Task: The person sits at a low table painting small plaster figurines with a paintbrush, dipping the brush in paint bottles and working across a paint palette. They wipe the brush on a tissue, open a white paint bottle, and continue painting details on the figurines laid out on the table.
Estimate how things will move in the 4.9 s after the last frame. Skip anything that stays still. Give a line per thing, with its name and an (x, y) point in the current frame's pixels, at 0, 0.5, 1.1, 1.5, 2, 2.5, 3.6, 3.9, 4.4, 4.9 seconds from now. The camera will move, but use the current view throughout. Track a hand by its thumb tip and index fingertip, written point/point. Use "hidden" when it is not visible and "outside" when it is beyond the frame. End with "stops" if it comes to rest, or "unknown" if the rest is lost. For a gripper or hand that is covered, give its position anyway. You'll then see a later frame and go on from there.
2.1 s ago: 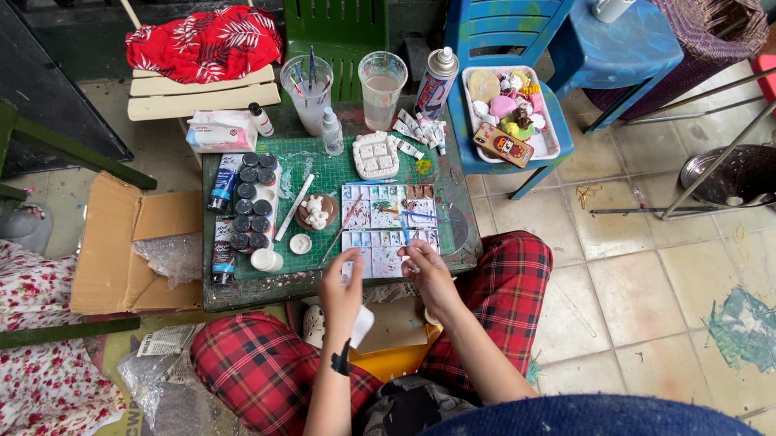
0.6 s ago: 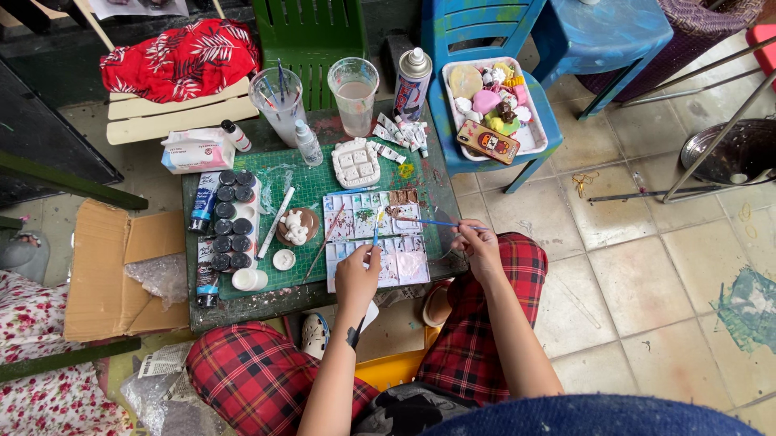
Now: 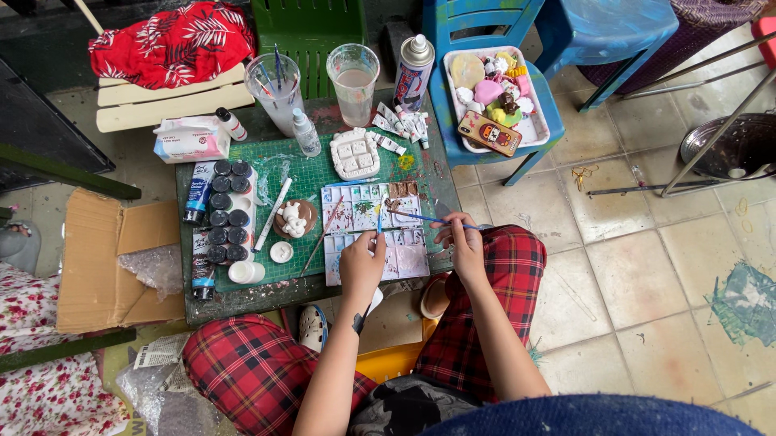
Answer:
dark blue paintbrush: (434, 220) (435, 216) (441, 210) (438, 207) (434, 207) (439, 204) (436, 198) (443, 193) (446, 219) (435, 207)
light blue paintbrush: (378, 223) (382, 229) (387, 228) (385, 228) (381, 229) (365, 242) (365, 235) (368, 234) (382, 216) (370, 201)
white tissue: (375, 299) (374, 308) (379, 310) (379, 305) (376, 309) (368, 322) (370, 318) (374, 316) (384, 301) (370, 292)
left hand: (383, 237)/(379, 238) (384, 243)/(381, 244) (389, 244)/(388, 243) (387, 241)/(391, 241) (381, 245)/(389, 245) (367, 259)/(377, 258) (368, 254)/(377, 254) (370, 253)/(379, 252) (381, 240)/(393, 241) (371, 224)/(379, 223)
right hand: (456, 219)/(446, 220) (458, 211)/(448, 214) (462, 205)/(452, 208) (457, 204)/(448, 206) (444, 209)/(438, 208) (445, 199)/(440, 199) (445, 197)/(442, 198) (450, 191)/(448, 192) (461, 221)/(456, 219) (441, 207)/(436, 204)

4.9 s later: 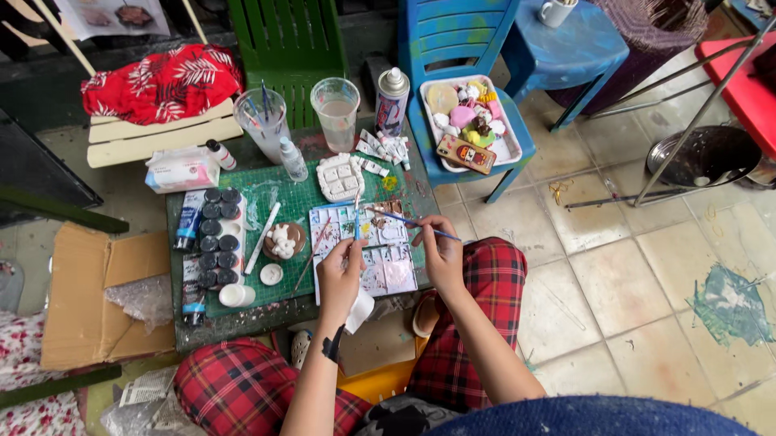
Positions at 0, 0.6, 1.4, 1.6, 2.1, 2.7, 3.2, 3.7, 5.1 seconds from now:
dark blue paintbrush: (418, 224) (406, 226) (408, 227) (412, 224) (417, 241) (436, 227) (442, 233) (449, 234) (434, 259)
light blue paintbrush: (356, 222) (354, 226) (349, 239) (351, 240) (353, 242) (355, 250) (360, 264) (357, 264) (346, 267)
white tissue: (360, 310) (361, 310) (352, 319) (354, 319) (351, 323) hidden hidden hidden hidden
left hand: (359, 243)/(366, 243) (360, 246)/(359, 244) (354, 261)/(349, 253) (356, 261)/(351, 254) (356, 266)/(348, 259) (356, 271)/(348, 263) (358, 277)/(353, 269) (353, 277)/(347, 271) (334, 282)/(333, 278)
right hand: (425, 224)/(420, 221) (416, 225)/(410, 222) (420, 227)/(412, 224) (424, 225)/(417, 223) (434, 244)/(427, 241) (458, 228)/(450, 227) (469, 235)/(461, 234) (472, 233)/(464, 232) (447, 261)/(442, 261)

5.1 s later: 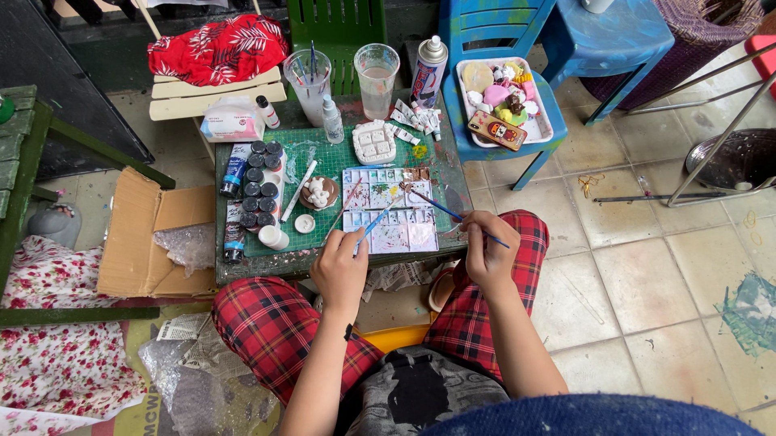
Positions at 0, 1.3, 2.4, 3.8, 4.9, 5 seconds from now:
dark blue paintbrush: (458, 218) (462, 219) (460, 226) (435, 193) stops
light blue paintbrush: (373, 224) (371, 222) (380, 225) (360, 230) stops
right hand: (471, 221)/(466, 220) (476, 220)/(466, 219) (479, 222)/(469, 221) (443, 199)/(442, 193) stops

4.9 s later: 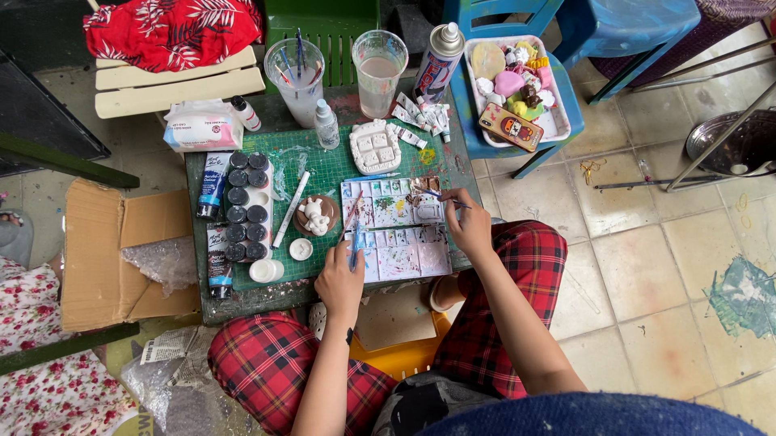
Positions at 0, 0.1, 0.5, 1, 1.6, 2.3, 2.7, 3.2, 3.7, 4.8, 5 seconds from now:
dark blue paintbrush: (444, 197) (444, 197) (442, 194) (442, 188) (449, 168) (456, 170) (453, 173) (446, 174) (442, 175) (453, 185) (446, 187)
right hand: (447, 201)/(445, 196) (448, 200)/(447, 195) (445, 198)/(444, 194) (441, 190)/(441, 183) (442, 172)/(444, 168) (452, 166)/(452, 166) (445, 176)/(444, 175) (440, 176)/(440, 175) (438, 175)/(439, 173) (449, 183)/(448, 181) (444, 185)/(445, 182)

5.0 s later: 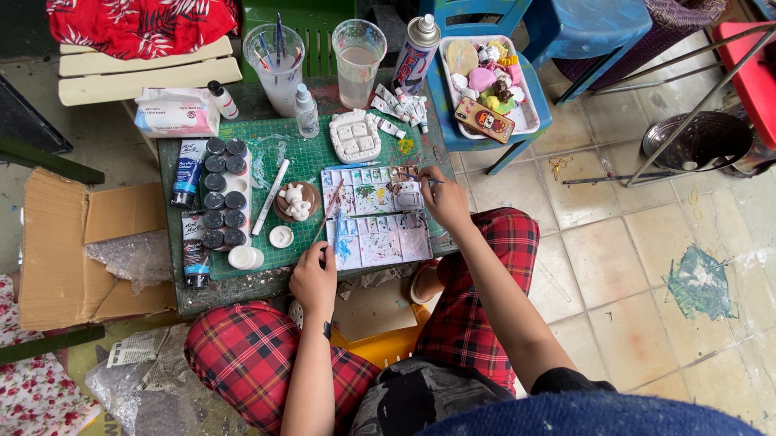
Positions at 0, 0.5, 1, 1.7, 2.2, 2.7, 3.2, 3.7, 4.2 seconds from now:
right hand: (423, 177)/(424, 174) (421, 179)/(422, 174) (421, 177)/(422, 176) (426, 166)/(425, 168) (441, 168)/(435, 170) (425, 182)/(423, 180) (420, 186)/(419, 185) (419, 171)/(419, 170) (428, 162)/(428, 165)

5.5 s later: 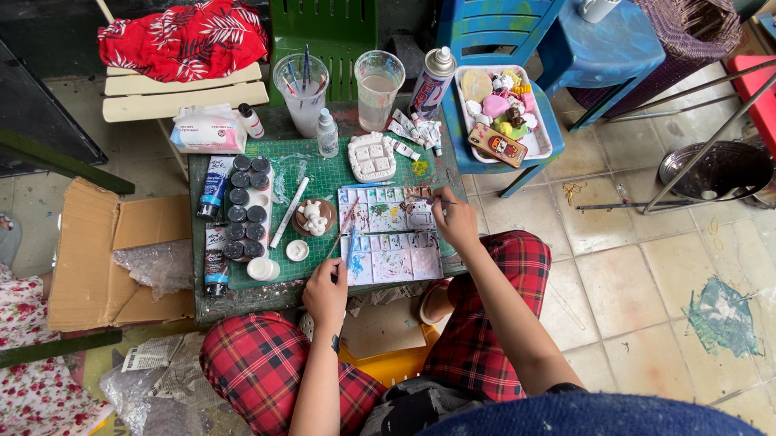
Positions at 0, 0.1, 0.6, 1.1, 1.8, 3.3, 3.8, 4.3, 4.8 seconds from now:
dark blue paintbrush: (436, 200) (440, 199) (446, 189) (455, 190) (439, 202) (443, 194) (440, 199) (445, 195) (437, 178)
right hand: (435, 199)/(436, 196) (437, 195)/(437, 192) (446, 185)/(444, 187) (456, 181)/(451, 185) (436, 200)/(436, 199) (442, 189)/(440, 191) (437, 195)/(436, 196) (439, 192)/(437, 194) (435, 174)/(436, 177)

